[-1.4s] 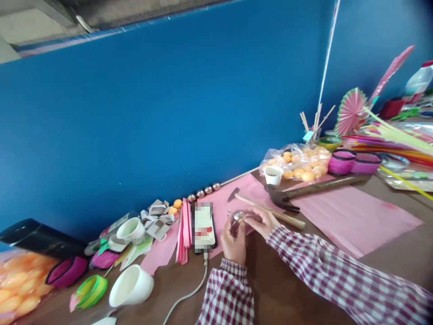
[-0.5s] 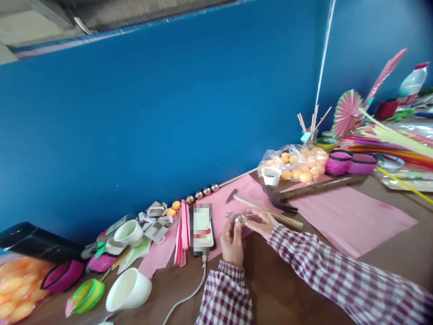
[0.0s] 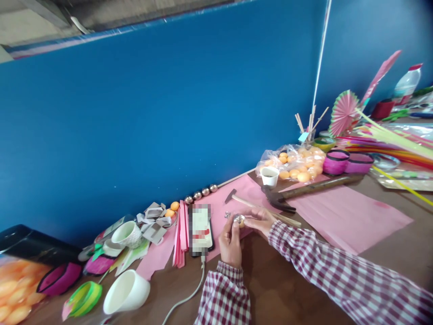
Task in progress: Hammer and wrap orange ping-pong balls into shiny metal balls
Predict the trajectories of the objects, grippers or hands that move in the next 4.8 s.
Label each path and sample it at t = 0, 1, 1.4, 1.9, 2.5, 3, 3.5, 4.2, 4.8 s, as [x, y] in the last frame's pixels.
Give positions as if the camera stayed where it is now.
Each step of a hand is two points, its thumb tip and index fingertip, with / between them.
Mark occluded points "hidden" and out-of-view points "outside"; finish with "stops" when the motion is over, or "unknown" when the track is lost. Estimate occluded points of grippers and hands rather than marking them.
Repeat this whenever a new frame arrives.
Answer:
orange ping-pong ball with silver studs: [239, 221] [241, 221] [241, 221] [240, 220] [238, 222] [231, 220] [232, 220] [229, 220] [228, 220]
small hammer with light wooden handle: [262, 209] [262, 209] [262, 209] [262, 209] [262, 209] [260, 208] [266, 208] [262, 199] [268, 207]
right hand: [243, 221]/[238, 213] [245, 219]/[238, 213] [243, 217]/[237, 213] [243, 215]/[237, 211] [240, 224]/[236, 216] [258, 207]/[253, 205] [262, 205]/[259, 204] [262, 204]/[256, 198] [268, 210]/[264, 203]

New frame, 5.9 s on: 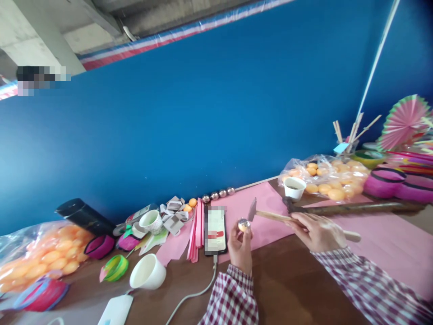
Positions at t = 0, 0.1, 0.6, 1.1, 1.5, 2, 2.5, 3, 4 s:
right hand: [290, 222]/[291, 216] [289, 223]/[290, 217] [288, 225]/[288, 219] [287, 225]/[287, 219] [287, 226]/[286, 220] [287, 226]/[286, 219] [288, 224]/[288, 217] [290, 222]/[290, 216] [293, 218]/[285, 206]

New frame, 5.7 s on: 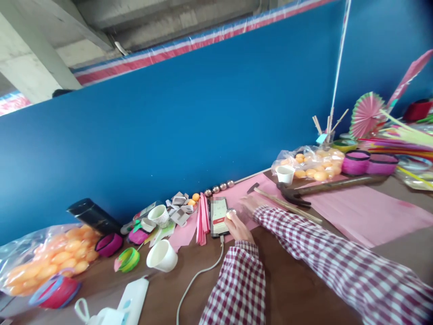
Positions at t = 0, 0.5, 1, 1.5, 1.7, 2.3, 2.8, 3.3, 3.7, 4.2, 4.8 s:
orange ping-pong ball with silver studs: [231, 215] [234, 212] [237, 210] [238, 210] [238, 210] [241, 209] stops
left hand: [230, 213]/[233, 211] [234, 211]/[236, 210] [237, 209]/[238, 209] [237, 209]/[239, 209] [238, 208]/[240, 209] [242, 208]/[242, 208] [243, 207]/[243, 208] stops
right hand: [241, 208]/[238, 208] [254, 210]/[252, 214] [263, 206]/[258, 207] [262, 208]/[257, 210] [262, 207]/[259, 208] [260, 210]/[259, 212] stops

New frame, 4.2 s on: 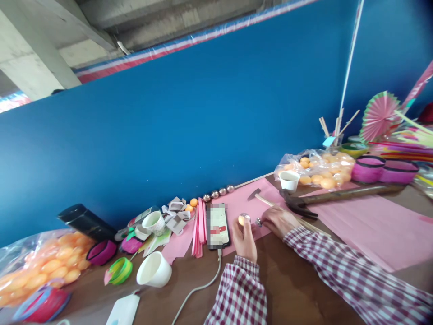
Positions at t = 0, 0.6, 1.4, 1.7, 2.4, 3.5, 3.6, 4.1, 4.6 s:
right hand: [263, 220]/[263, 223] [264, 220]/[264, 223] [264, 216]/[263, 217] stops

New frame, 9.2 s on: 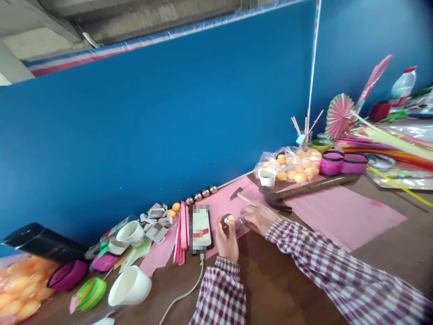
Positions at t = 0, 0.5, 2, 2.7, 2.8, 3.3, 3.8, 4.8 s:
left hand: [233, 220]/[227, 214] [234, 220]/[226, 212] [224, 220]/[226, 217] [232, 221]/[224, 211] [233, 221]/[224, 211] [236, 221]/[226, 211] stops
right hand: [245, 220]/[245, 223] [243, 215]/[242, 218] [239, 216]/[237, 217] [238, 216]/[236, 217] [238, 217]/[236, 218] [238, 217]/[238, 219] stops

